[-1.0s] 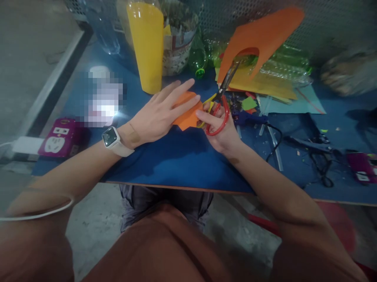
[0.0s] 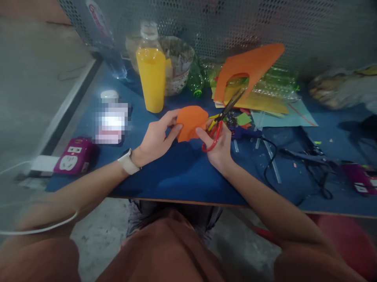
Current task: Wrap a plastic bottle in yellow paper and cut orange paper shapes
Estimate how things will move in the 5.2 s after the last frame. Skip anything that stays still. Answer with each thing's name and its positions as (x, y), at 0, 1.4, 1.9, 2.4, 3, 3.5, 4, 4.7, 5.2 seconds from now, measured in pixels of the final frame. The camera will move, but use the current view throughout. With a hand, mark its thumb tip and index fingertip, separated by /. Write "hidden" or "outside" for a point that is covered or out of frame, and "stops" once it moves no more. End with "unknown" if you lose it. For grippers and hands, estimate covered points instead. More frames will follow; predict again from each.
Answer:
red and yellow handled scissors: (221, 118) (217, 125) (212, 127) (213, 123) (211, 132) (212, 126) (210, 130) stops
left hand: (179, 127)/(183, 113) (188, 129)/(177, 139) (187, 130)/(171, 141) (189, 132)/(174, 139) (189, 128)/(171, 138) (189, 127)/(172, 138) (193, 133)/(184, 147) stops
right hand: (193, 127)/(205, 129) (193, 130)/(204, 132) (190, 132)/(202, 137) (195, 125)/(205, 135) (191, 133)/(203, 138) (192, 133)/(202, 136) (189, 137)/(197, 137) stops

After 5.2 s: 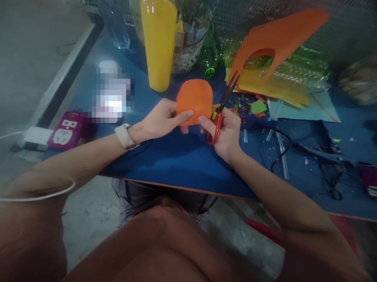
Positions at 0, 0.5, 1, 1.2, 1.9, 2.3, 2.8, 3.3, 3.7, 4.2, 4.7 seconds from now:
rounded orange paper cutout: (194, 102) (195, 102) (196, 102) (196, 102) (194, 100) (194, 100) (190, 105) (189, 105) (175, 75) (174, 74) (177, 80)
red and yellow handled scissors: (220, 109) (219, 110) (219, 110) (220, 110) (222, 109) (222, 109) (220, 111) (218, 111) (219, 109) (200, 122) (200, 120)
left hand: (203, 112)/(186, 130) (202, 111)/(186, 130) (202, 112)/(186, 130) (201, 111)/(186, 129) (198, 108)/(185, 128) (199, 110)/(186, 128) (201, 112)/(189, 127) (200, 112)/(188, 125) (189, 80)/(182, 103) (189, 79)/(184, 103) (192, 82)/(182, 108)
right hand: (196, 116)/(205, 119) (197, 116)/(205, 120) (195, 117)/(205, 121) (196, 116)/(206, 120) (199, 114)/(207, 119) (199, 114)/(208, 119) (196, 119)/(206, 122) (195, 118)/(205, 122) (204, 111)/(204, 121) (185, 128)/(192, 135) (188, 126)/(193, 135)

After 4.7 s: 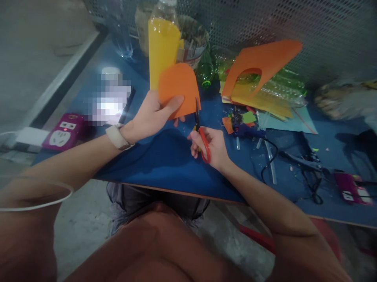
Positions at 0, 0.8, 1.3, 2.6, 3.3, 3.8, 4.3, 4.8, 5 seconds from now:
rounded orange paper cutout: (179, 90) (179, 90) (179, 91) (183, 99) stops
left hand: (193, 94)/(182, 115) (193, 94)/(184, 113) (191, 93)/(182, 112) (194, 103)/(183, 121) (194, 103)/(184, 121) (193, 104)/(184, 121) (192, 104)/(183, 121) (191, 104)/(182, 123) (189, 104)/(182, 122)

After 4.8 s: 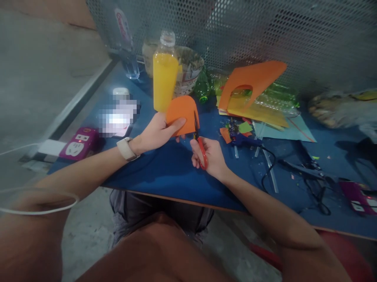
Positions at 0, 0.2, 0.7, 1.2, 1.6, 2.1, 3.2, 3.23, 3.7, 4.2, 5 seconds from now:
rounded orange paper cutout: (182, 115) (182, 116) (183, 120) (183, 120) (183, 120) (183, 119) (183, 120) (183, 121) stops
left hand: (189, 118)/(182, 134) (187, 118)/(182, 133) (190, 122)/(184, 137) (192, 123)/(184, 136) (190, 123)/(183, 136) (193, 122)/(184, 136) (193, 125)/(183, 140) (193, 126)/(183, 140) (194, 126)/(184, 141) (194, 128)/(184, 142) (195, 130)/(184, 142)

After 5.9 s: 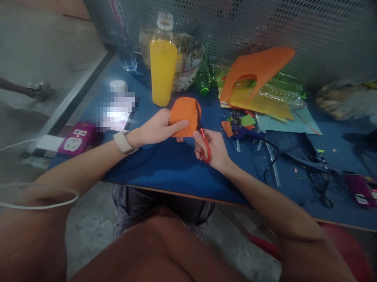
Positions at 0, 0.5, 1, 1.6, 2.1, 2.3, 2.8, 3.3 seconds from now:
rounded orange paper cutout: (183, 118) (183, 119) (183, 118) (182, 120) (181, 120) (181, 121) (180, 121) (183, 130)
red and yellow handled scissors: (199, 128) (200, 129) (200, 128) (200, 127) (200, 126) (201, 127) (202, 126) (209, 124)
left hand: (194, 123)/(182, 138) (194, 127)/(181, 139) (192, 126)/(180, 137) (191, 128)/(178, 140) (187, 128)/(175, 140) (187, 128)/(174, 140) (187, 128)/(175, 140) (188, 139)/(176, 149)
right hand: (189, 131)/(198, 145) (190, 131)/(198, 144) (190, 131)/(198, 144) (191, 131)/(199, 144) (191, 131)/(201, 144) (191, 131)/(202, 144) (192, 128)/(201, 142) (192, 127)/(200, 134)

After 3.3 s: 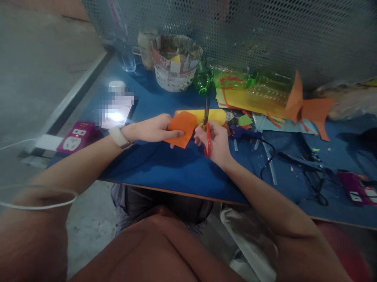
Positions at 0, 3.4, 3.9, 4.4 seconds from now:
rounded orange paper cutout: (181, 129) (190, 140) (190, 142) (189, 143)
red and yellow handled scissors: (207, 124) (183, 50) (222, 117) (219, 115)
bottle wrapped in yellow paper: (205, 118) (205, 118) (202, 126) (194, 117)
orange paper sheet with arch cut out: (307, 108) (168, 47) (171, 42) (171, 42)
left hand: (186, 138)/(174, 148) (188, 142)/(177, 150) (187, 145)/(177, 152) (188, 147)/(179, 155)
right hand: (190, 127)/(198, 134) (182, 59)/(185, 56) (218, 133)/(218, 121) unknown

